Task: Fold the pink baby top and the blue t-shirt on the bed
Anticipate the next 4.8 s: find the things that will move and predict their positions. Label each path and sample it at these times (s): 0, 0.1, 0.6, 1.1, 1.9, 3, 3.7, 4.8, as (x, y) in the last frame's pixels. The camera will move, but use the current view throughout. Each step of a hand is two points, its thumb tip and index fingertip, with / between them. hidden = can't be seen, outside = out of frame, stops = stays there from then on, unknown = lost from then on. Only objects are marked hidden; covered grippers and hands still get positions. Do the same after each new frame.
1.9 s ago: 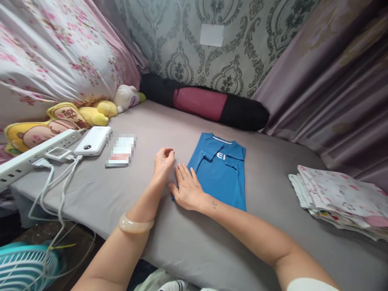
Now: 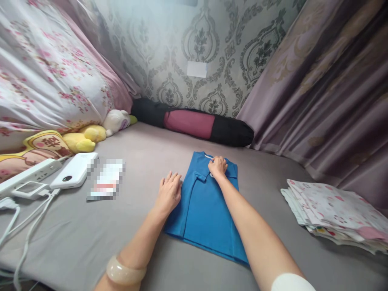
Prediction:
left hand: (180, 184)/(183, 177) (179, 183)/(182, 177) (179, 183)/(181, 177) (179, 183)/(182, 178) (182, 183)/(184, 178) (209, 175)/(203, 164) (200, 188)/(197, 174) (204, 236)/(201, 214)
right hand: (212, 161)/(212, 160) (210, 160)/(210, 159) (196, 164)/(194, 162) (191, 157)/(193, 154) (205, 154)/(205, 152) (220, 173)/(228, 168) (225, 194)/(230, 183) (214, 228)/(218, 207)

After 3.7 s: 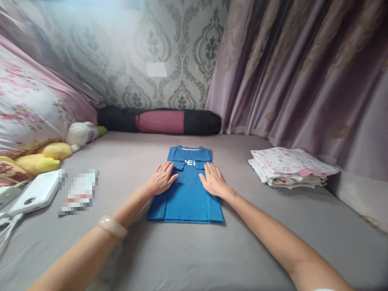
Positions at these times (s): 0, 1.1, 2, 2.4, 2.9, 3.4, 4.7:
left hand: (178, 175)/(175, 165) (181, 211)/(180, 196) (177, 209)/(178, 211) (151, 212)/(166, 201) (157, 207)/(165, 204) (164, 189)/(165, 187) (176, 196)/(180, 184)
right hand: (201, 175)/(206, 165) (191, 203)/(195, 186) (196, 215)/(188, 202) (218, 214)/(207, 194) (218, 212)/(207, 207) (214, 192)/(211, 190) (206, 193)/(202, 184)

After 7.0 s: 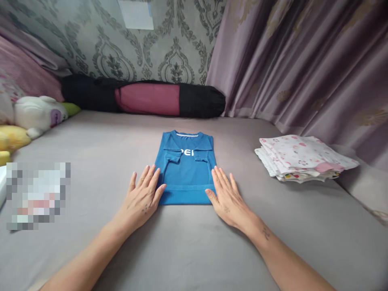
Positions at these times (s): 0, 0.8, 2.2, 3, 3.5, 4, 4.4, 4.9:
blue t-shirt: (187, 167) (187, 167) (185, 168) (186, 166) (189, 173) (190, 194) (189, 179) (189, 167)
left hand: (164, 187)/(161, 171) (168, 191)/(166, 174) (181, 203)/(185, 201) (152, 193)/(166, 183) (146, 202)/(165, 193) (147, 221)/(149, 216) (157, 174)/(155, 180) (161, 154)/(163, 154)
right hand: (206, 192)/(211, 171) (202, 198)/(206, 176) (199, 204)/(188, 192) (223, 195)/(209, 179) (232, 198)/(211, 185) (239, 223)/(226, 214) (220, 174)/(219, 176) (216, 156)/(215, 157)

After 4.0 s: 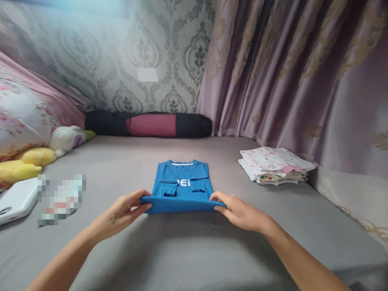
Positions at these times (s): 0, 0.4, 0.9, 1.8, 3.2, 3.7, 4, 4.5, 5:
blue t-shirt: (182, 188) (182, 182) (184, 175) stops
left hand: (150, 206)/(151, 206) (158, 177)/(156, 183) (161, 164)/(162, 165) (164, 162)/(163, 165) (181, 172)/(177, 165) (180, 167)/(179, 164) (182, 168)/(182, 163) (181, 166)/(177, 161) (180, 168)/(175, 162)
right hand: (219, 208)/(210, 204) (207, 177)/(207, 180) (205, 165)/(205, 167) (206, 162)/(206, 164) (184, 172)/(185, 164) (185, 169)/(185, 162) (184, 170)/(183, 163) (186, 168)/(187, 160) (186, 169)/(188, 161)

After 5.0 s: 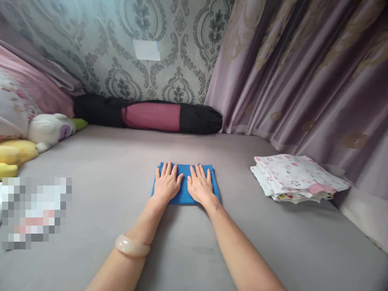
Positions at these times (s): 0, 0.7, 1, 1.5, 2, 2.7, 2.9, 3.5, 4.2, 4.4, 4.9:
left hand: (182, 175)/(176, 165) (175, 173)/(166, 164) (175, 173)/(166, 165) (180, 181)/(172, 170) (173, 182)/(170, 174) (153, 176)/(157, 171) (143, 177)/(146, 171) (138, 177)/(140, 172) (138, 177)/(139, 171) (140, 176)/(141, 171) (174, 185)/(174, 176)
right hand: (189, 177)/(191, 166) (200, 173)/(206, 165) (200, 174)/(206, 166) unknown

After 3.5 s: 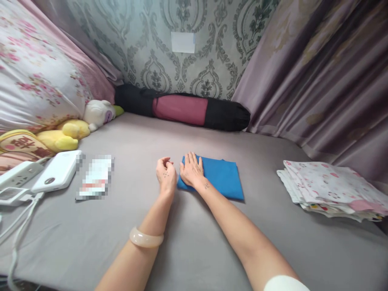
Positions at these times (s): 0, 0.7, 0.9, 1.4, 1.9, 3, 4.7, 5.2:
blue t-shirt: (212, 177) (212, 177) (212, 177) (212, 177) (212, 177) (208, 176) (219, 162) (216, 168)
left hand: (168, 163)/(169, 159) (169, 163)/(169, 158) (170, 163)/(171, 158) (198, 175)/(199, 167) (202, 179)/(200, 168) (194, 159)/(194, 156) (200, 145)/(199, 139) (189, 165)/(195, 165)
right hand: (181, 163)/(186, 154) (177, 172)/(182, 162) (179, 170)/(183, 160) (202, 168)/(204, 159) (213, 168)/(216, 159) (225, 166)/(226, 162) (249, 158)/(240, 155) (244, 180)/(235, 178)

